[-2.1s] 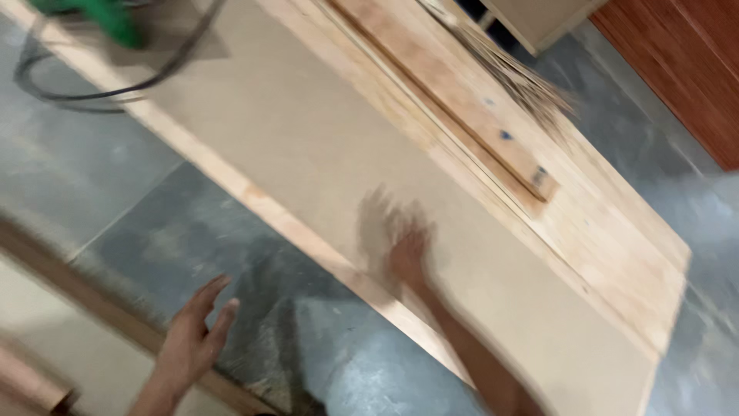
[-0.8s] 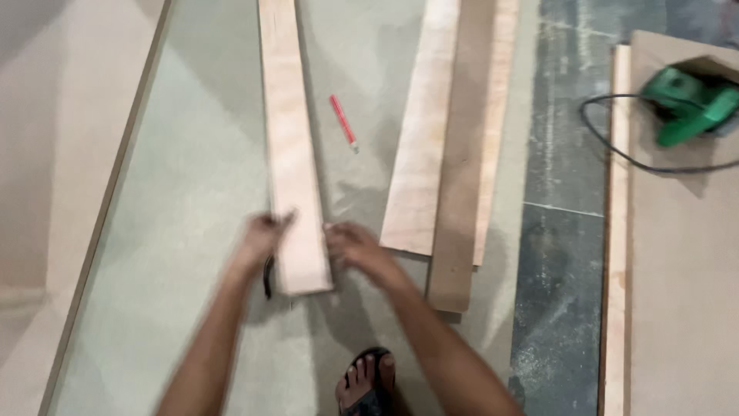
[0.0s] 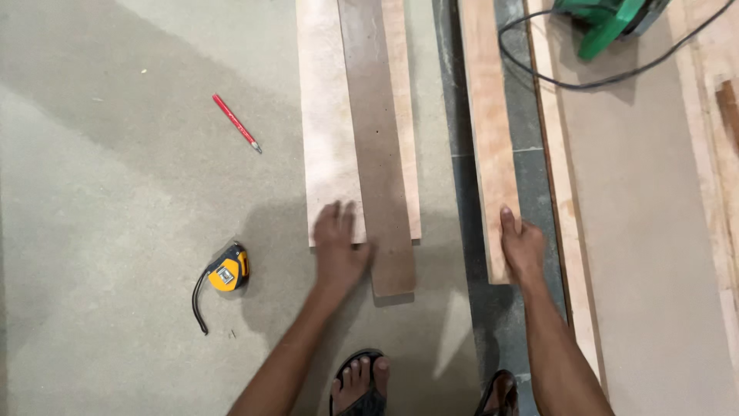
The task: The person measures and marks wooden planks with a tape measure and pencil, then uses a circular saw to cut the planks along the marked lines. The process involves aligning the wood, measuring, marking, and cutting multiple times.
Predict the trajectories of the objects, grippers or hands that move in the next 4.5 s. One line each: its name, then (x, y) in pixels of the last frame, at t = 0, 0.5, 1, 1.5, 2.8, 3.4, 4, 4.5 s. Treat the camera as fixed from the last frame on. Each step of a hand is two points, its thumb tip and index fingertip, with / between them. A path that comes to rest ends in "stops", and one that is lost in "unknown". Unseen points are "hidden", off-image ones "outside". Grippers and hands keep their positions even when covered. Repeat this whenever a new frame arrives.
narrow light plywood strip: (490, 127) (536, 179) stops
long brown MDF strip: (378, 144) (398, 148) (345, 105) (312, 124) (320, 197) stops
red pencil: (236, 122) (236, 122) (236, 156) (463, 175) (491, 239) (487, 272) (516, 244) (511, 239)
yellow and black tape measure: (229, 270) (229, 270) (229, 270) (229, 270) (385, 257) (432, 278) (379, 256) (375, 250)
left hand: (378, 239)/(352, 204) (428, 248)/(390, 205) (399, 229)/(359, 193) (330, 213)/(277, 181) (374, 260)/(361, 242) (427, 285)/(411, 258) (380, 261)/(367, 247) (376, 256)/(369, 249)
right hand: (502, 211)/(507, 245) (410, 186)/(416, 163) (264, 186)/(259, 170) (426, 179)/(420, 176) (456, 230)/(464, 210) (443, 270)/(440, 251) (485, 239)/(486, 233) (482, 234)/(484, 230)

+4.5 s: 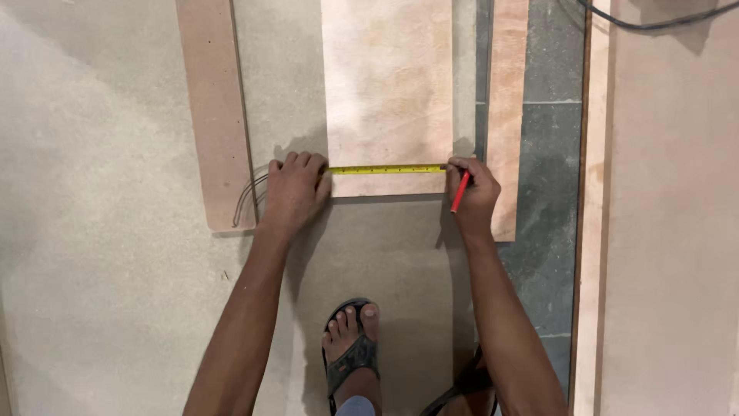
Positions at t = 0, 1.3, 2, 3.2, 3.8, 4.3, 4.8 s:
red pencil: (461, 190) (431, 181) (429, 189) (430, 192) (429, 194) (430, 195) (447, 173)
yellow and black tape measure: (316, 177) (314, 185) (312, 195) (315, 214) (313, 219) (314, 214) (292, 185)
left hand: (327, 178)/(321, 168) (325, 177)/(316, 173) (324, 186)/(317, 182) (325, 194)/(318, 190) (324, 198)/(317, 195) (325, 196)/(317, 191) (304, 164)/(302, 161)
right hand: (450, 166)/(452, 161) (405, 180)/(403, 173) (404, 188)/(402, 181) (407, 198)/(405, 193) (407, 203)/(403, 198) (408, 204)/(405, 198) (442, 154)/(441, 146)

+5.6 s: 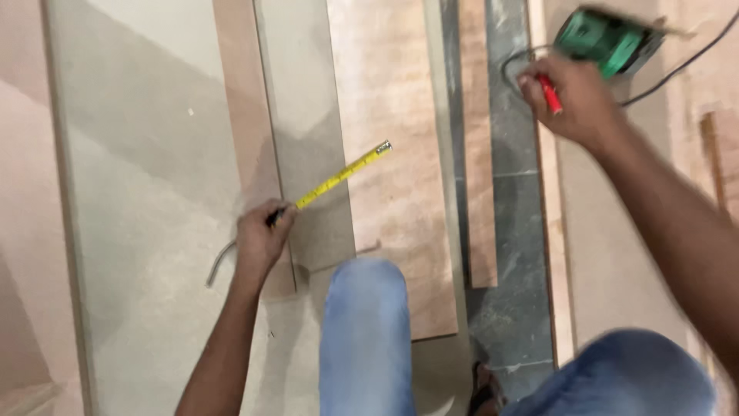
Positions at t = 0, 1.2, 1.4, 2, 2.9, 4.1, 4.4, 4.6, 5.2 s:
red pencil: (550, 94) outside outside outside outside outside (452, 5) (342, 141) (270, 214)
yellow and black tape measure: (277, 216) outside outside outside outside hidden hidden (272, 180) (250, 261)
left hand: (295, 212)/(291, 210) outside outside outside outside (305, 1)/outside (282, 113)/(268, 62) (294, 189)/(281, 146) (375, 257)/(364, 233)
right hand: (529, 92)/(521, 86) outside outside outside outside (416, 4)/(412, 2) (470, 60)/(463, 49) (376, 164)/(373, 156) (440, 237)/(474, 222)

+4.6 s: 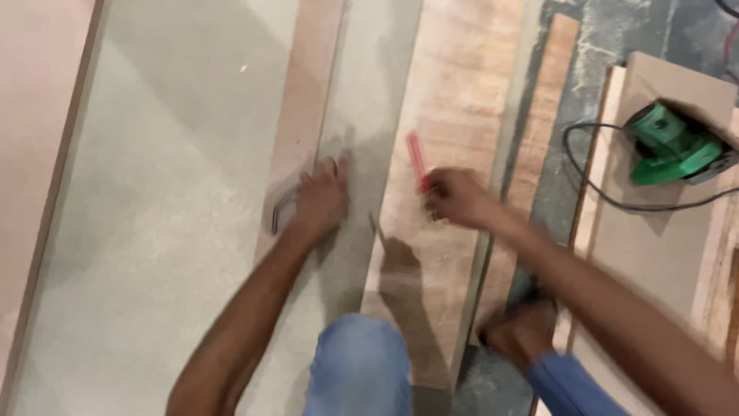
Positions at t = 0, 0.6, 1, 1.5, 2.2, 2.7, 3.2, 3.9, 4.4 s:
wide light plywood plank: (445, 168) (433, 194) (475, 171) (495, 182) (502, 253) (503, 230) stops
long brown MDF strip: (300, 121) (300, 121) (300, 121) (300, 121) (300, 121) (300, 121) (232, 125) (377, 220) (458, 245)
red pencil: (418, 165) (308, 193) stops
yellow and black tape measure: (329, 179) (272, 228) stops
left hand: (338, 195)/(342, 152) (393, 289)/(391, 261) (425, 262)/(423, 237) (437, 251)/(433, 224) (440, 256)/(435, 230) (409, 248)/(399, 218) (219, 264)/(157, 239) (376, 315)/(378, 320) (392, 336)/(393, 346)
right hand: (428, 199)/(427, 191) (462, 291)/(499, 288) (495, 281)/(500, 281) (510, 271)/(506, 275) (507, 272)/(501, 271) (512, 265)/(523, 259) (485, 279)/(498, 259) (391, 293)/(394, 302) (411, 341)/(414, 333)

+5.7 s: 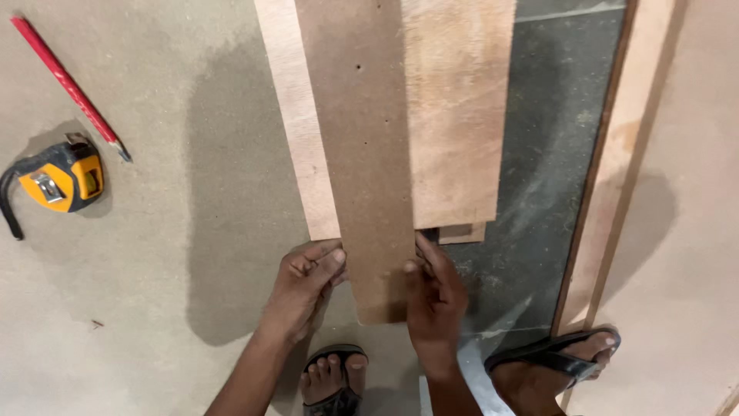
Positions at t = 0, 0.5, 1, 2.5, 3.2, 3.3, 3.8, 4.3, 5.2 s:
long brown MDF strip: (366, 156) (356, 134) (394, 90) hidden hidden hidden hidden hidden outside
left hand: (341, 252)/(356, 244) (342, 252)/(357, 246) (393, 11)/outside outside outside outside outside outside outside
right hand: (410, 264)/(420, 236) (412, 256)/(419, 234) (411, 252)/(429, 261) outside outside outside outside outside outside

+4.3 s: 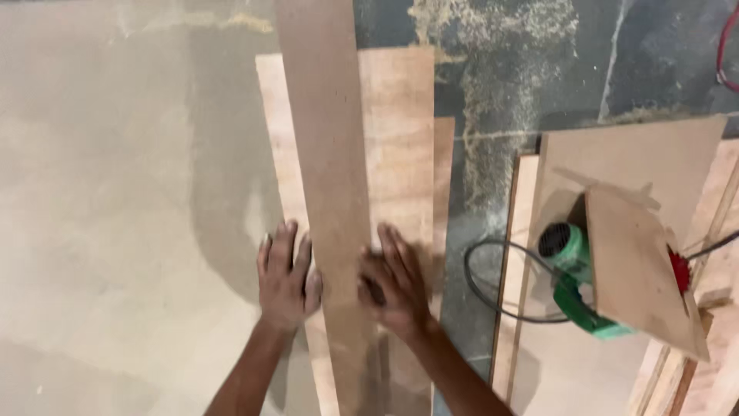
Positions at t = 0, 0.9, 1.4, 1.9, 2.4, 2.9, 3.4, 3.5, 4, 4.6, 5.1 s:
long brown MDF strip: (338, 202) (341, 275) (352, 327) (360, 349) (366, 357) (369, 344) (361, 317) (361, 313) (362, 310) (359, 298) (358, 288)
green circular saw: (595, 275) (595, 275) (666, 293) outside outside outside outside outside outside outside outside
left hand: (316, 271)/(307, 238) (368, 355)/(362, 325) (368, 348)/(364, 318) (384, 370)/(382, 342) (384, 369)/(385, 342) (385, 365)/(388, 339) (383, 367)/(383, 340) (383, 366)/(384, 338) (383, 365)/(383, 338) (382, 357)/(382, 330) (379, 355)/(379, 328)
right hand: (361, 279)/(366, 249) (563, 317)/(554, 293) (647, 341)/(630, 322) outside outside outside outside outside outside outside outside

